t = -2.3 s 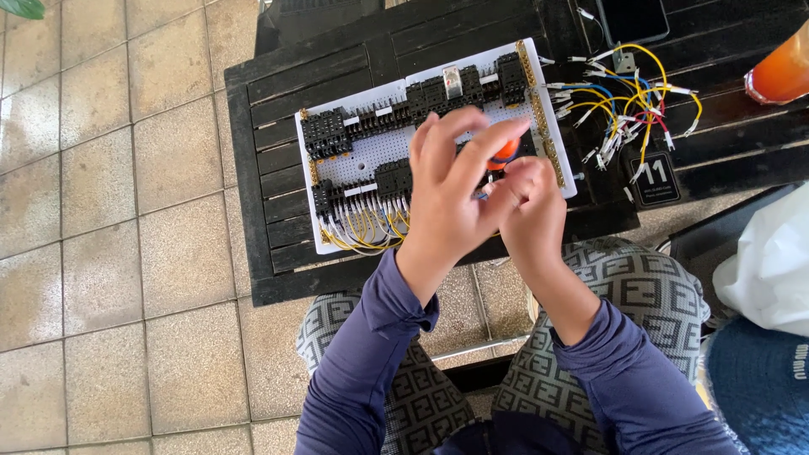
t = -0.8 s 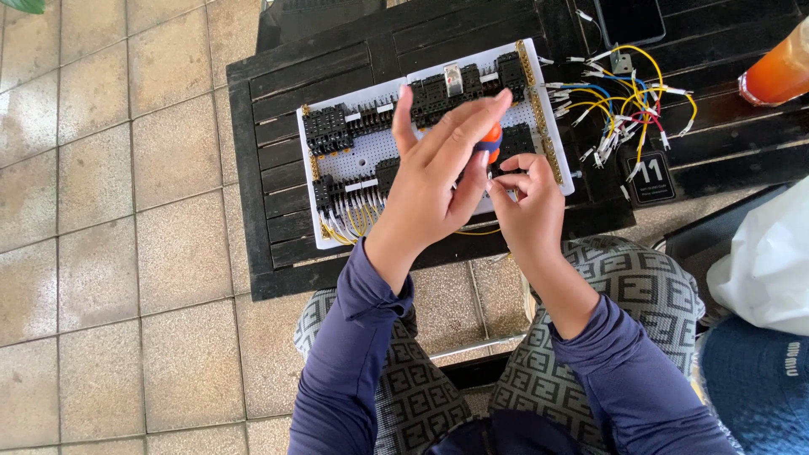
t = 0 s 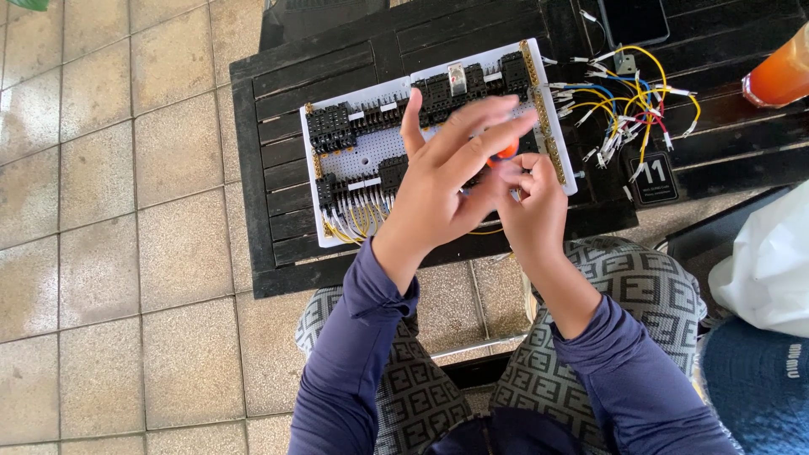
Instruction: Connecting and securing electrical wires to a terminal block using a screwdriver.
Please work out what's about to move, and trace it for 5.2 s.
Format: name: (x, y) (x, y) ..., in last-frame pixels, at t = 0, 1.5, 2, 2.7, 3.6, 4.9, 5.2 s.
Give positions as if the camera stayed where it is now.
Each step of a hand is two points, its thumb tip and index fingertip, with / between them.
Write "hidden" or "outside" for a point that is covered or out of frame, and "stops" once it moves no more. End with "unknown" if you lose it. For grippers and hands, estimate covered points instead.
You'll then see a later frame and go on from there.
orange and blue screwdriver: (503, 149) (497, 131) (453, 122) (428, 148) (440, 151) (446, 153) (437, 160)
left hand: (499, 159)/(528, 121) (499, 132)/(515, 104) (471, 132)/(435, 74) (441, 150)/(427, 105) (457, 150)/(457, 109) (470, 156)/(455, 116) (456, 162)/(446, 130)
right hand: (498, 176)/(511, 173) (495, 183)/(495, 167) (489, 179)/(498, 172) (469, 191)/(471, 194) (469, 191)/(471, 195) (472, 194)/(471, 200) (480, 199)/(480, 207)

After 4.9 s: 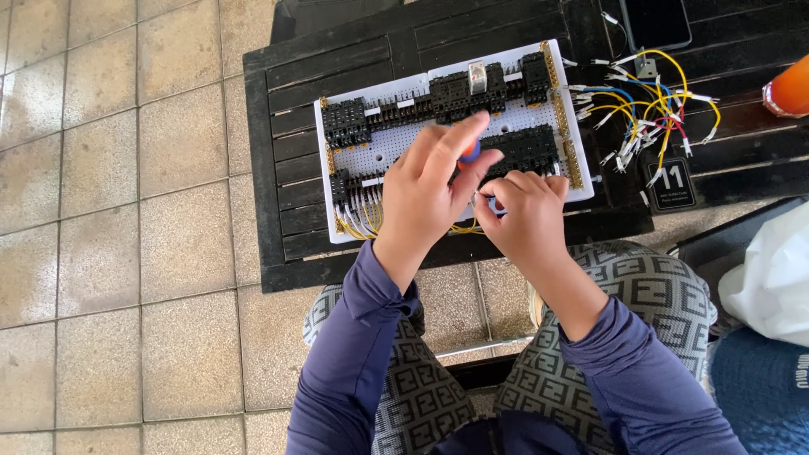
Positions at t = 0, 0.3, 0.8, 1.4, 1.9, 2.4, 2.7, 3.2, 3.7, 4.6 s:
orange and blue screwdriver: (470, 152) (462, 159) (459, 172) (459, 172) (464, 171) (477, 171) (477, 160) (482, 168) (481, 156) (475, 149)
left hand: (493, 156)/(483, 115) (480, 161)/(474, 129) (482, 179)/(484, 156) (480, 178)/(484, 157) (486, 175)/(492, 154) (496, 183)/(496, 139) (473, 165)/(492, 124) (503, 173)/(506, 142) (490, 165)/(489, 125) (490, 163)/(501, 136)
right hand: (488, 194)/(487, 200) (495, 200)/(496, 208) (497, 199)/(497, 210) (493, 196)/(493, 207) (490, 196)/(491, 207) (493, 192)/(496, 209) (489, 195)/(488, 203) (497, 188)/(502, 215) (489, 193)/(490, 203) (489, 194)/(490, 202)

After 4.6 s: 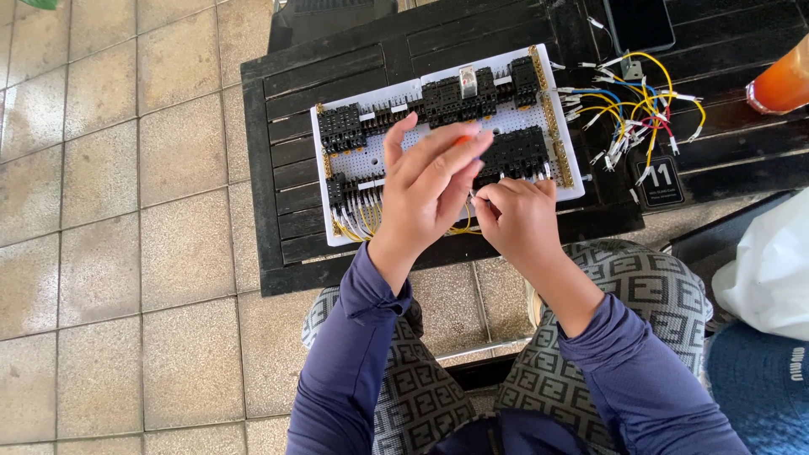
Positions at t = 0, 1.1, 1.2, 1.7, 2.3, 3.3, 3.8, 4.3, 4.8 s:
orange and blue screwdriver: (464, 149) (472, 174) (470, 172) (462, 160) (457, 163) (493, 160) (508, 157) (534, 142) (534, 134)
left hand: (480, 162)/(489, 135) (490, 180)/(488, 146) (484, 171)/(486, 147) (479, 173)/(492, 148) (471, 172)/(455, 144) (504, 172)/(494, 152) (517, 171)/(517, 149) (552, 162)/(583, 119) (549, 167)/(570, 99)
right hand: (483, 195)/(483, 202) (490, 195)/(488, 208) (485, 195)/(486, 206) (494, 187)/(494, 187) (551, 199)/(540, 195) (516, 239)/(518, 240) (535, 189)/(536, 188) (544, 182)/(547, 199) (543, 195)/(546, 204)

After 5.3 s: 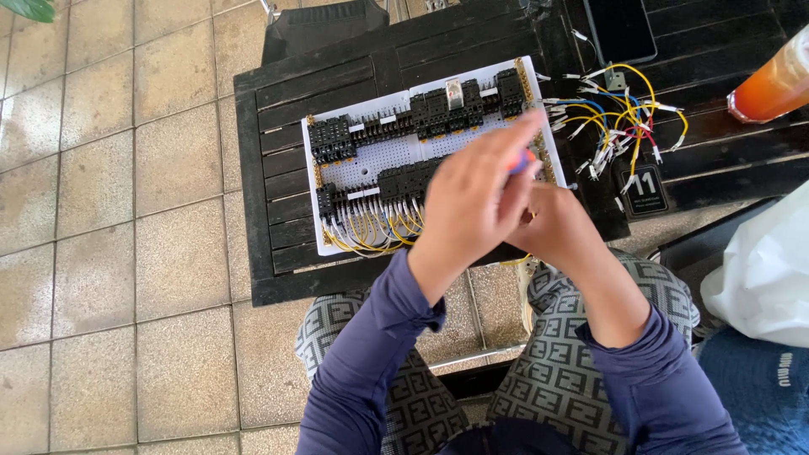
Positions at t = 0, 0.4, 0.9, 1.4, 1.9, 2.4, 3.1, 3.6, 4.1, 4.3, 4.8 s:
orange and blue screwdriver: (521, 162) (368, 182) (367, 184) (375, 185) (376, 187) (373, 188) (382, 185) (400, 173) stops
yellow wire with white ferrules: (447, 239) (447, 239) (433, 236) (421, 235) stops
left hand: (531, 167)/(539, 121) (379, 186)/(363, 143) (381, 182)/(358, 169) (397, 184)/(375, 168) (396, 182)/(376, 165) (393, 185)/(374, 169) (403, 184)/(382, 161) (421, 176)/(402, 137) (400, 172)/(386, 135) (402, 183)/(395, 140) (392, 172)/(391, 137)
right hand: (505, 217)/(518, 223) (460, 220)/(462, 218) (456, 215)/(458, 221) (444, 212)/(445, 216) (436, 214)/(433, 220) (433, 216)/(432, 225) (426, 212)/(426, 217) stops

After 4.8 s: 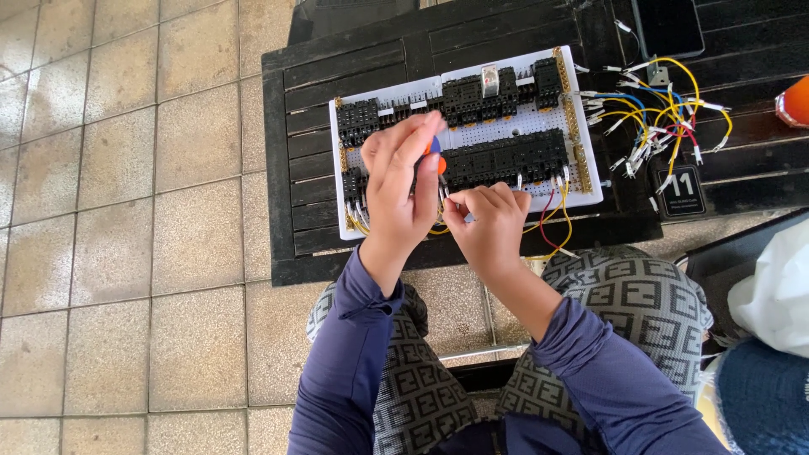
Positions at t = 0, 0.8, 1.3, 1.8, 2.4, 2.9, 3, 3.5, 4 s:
orange and blue screwdriver: (434, 150) (426, 144) (432, 152) (421, 146) (423, 147) (422, 150) (422, 151) (425, 155) (458, 170)
yellow wire with white ferrules: (445, 225) (444, 226) (446, 226) (470, 227) (467, 227) (468, 227) (467, 227) (464, 228) (470, 229)
left hand: (429, 154)/(434, 117) (435, 152)/(436, 111) (445, 151)/(440, 110) (438, 149)/(423, 107) (439, 150)/(420, 108) (439, 152)/(422, 111) (439, 152)/(420, 111) (444, 158)/(429, 126) (482, 174)/(470, 146)
right hand: (455, 200)/(454, 203) (454, 202)/(454, 202) (454, 201)/(453, 201) (492, 234)/(492, 245) (517, 203)/(516, 192) (486, 202)/(493, 193) (488, 203)/(490, 191) (491, 204)/(491, 204) (499, 204)/(493, 213)

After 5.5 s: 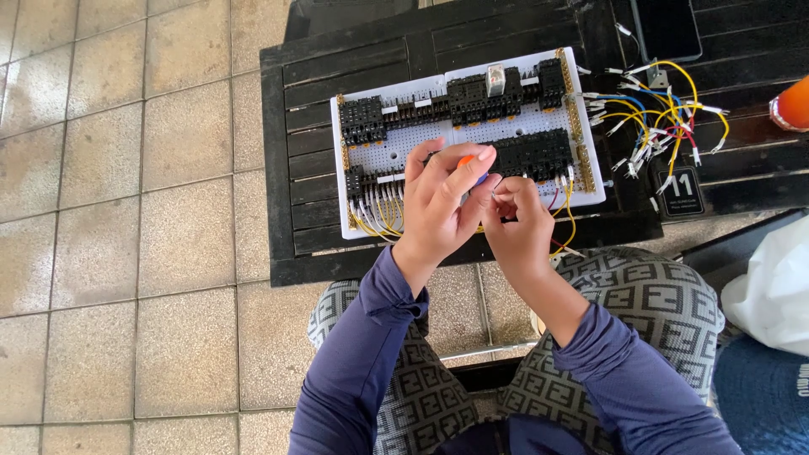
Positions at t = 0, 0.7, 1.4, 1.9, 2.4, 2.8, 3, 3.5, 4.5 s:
orange and blue screwdriver: (477, 172) (475, 171) (485, 158) (510, 148) (502, 145) (505, 159) stops
yellow wire with white ferrules: (479, 229) (477, 229) (481, 226) (487, 227) (483, 225) (486, 224) (490, 225) (485, 226) (497, 229)
left hand: (496, 176)/(493, 149) (495, 175)/(492, 148) (502, 163)/(492, 132) (503, 156)/(534, 133) (512, 149)/(517, 116) (514, 165)/(523, 134) (499, 163)/(530, 126) (513, 164)/(526, 134) (513, 170)/(532, 132)
right hand: (494, 198)/(499, 195) (495, 198)/(498, 195) (491, 200)/(498, 175) (498, 199)/(499, 174) (487, 201)/(496, 175) (498, 208)/(505, 175) (498, 209)/(506, 175) (497, 208)/(507, 175) (571, 180)/(570, 177)

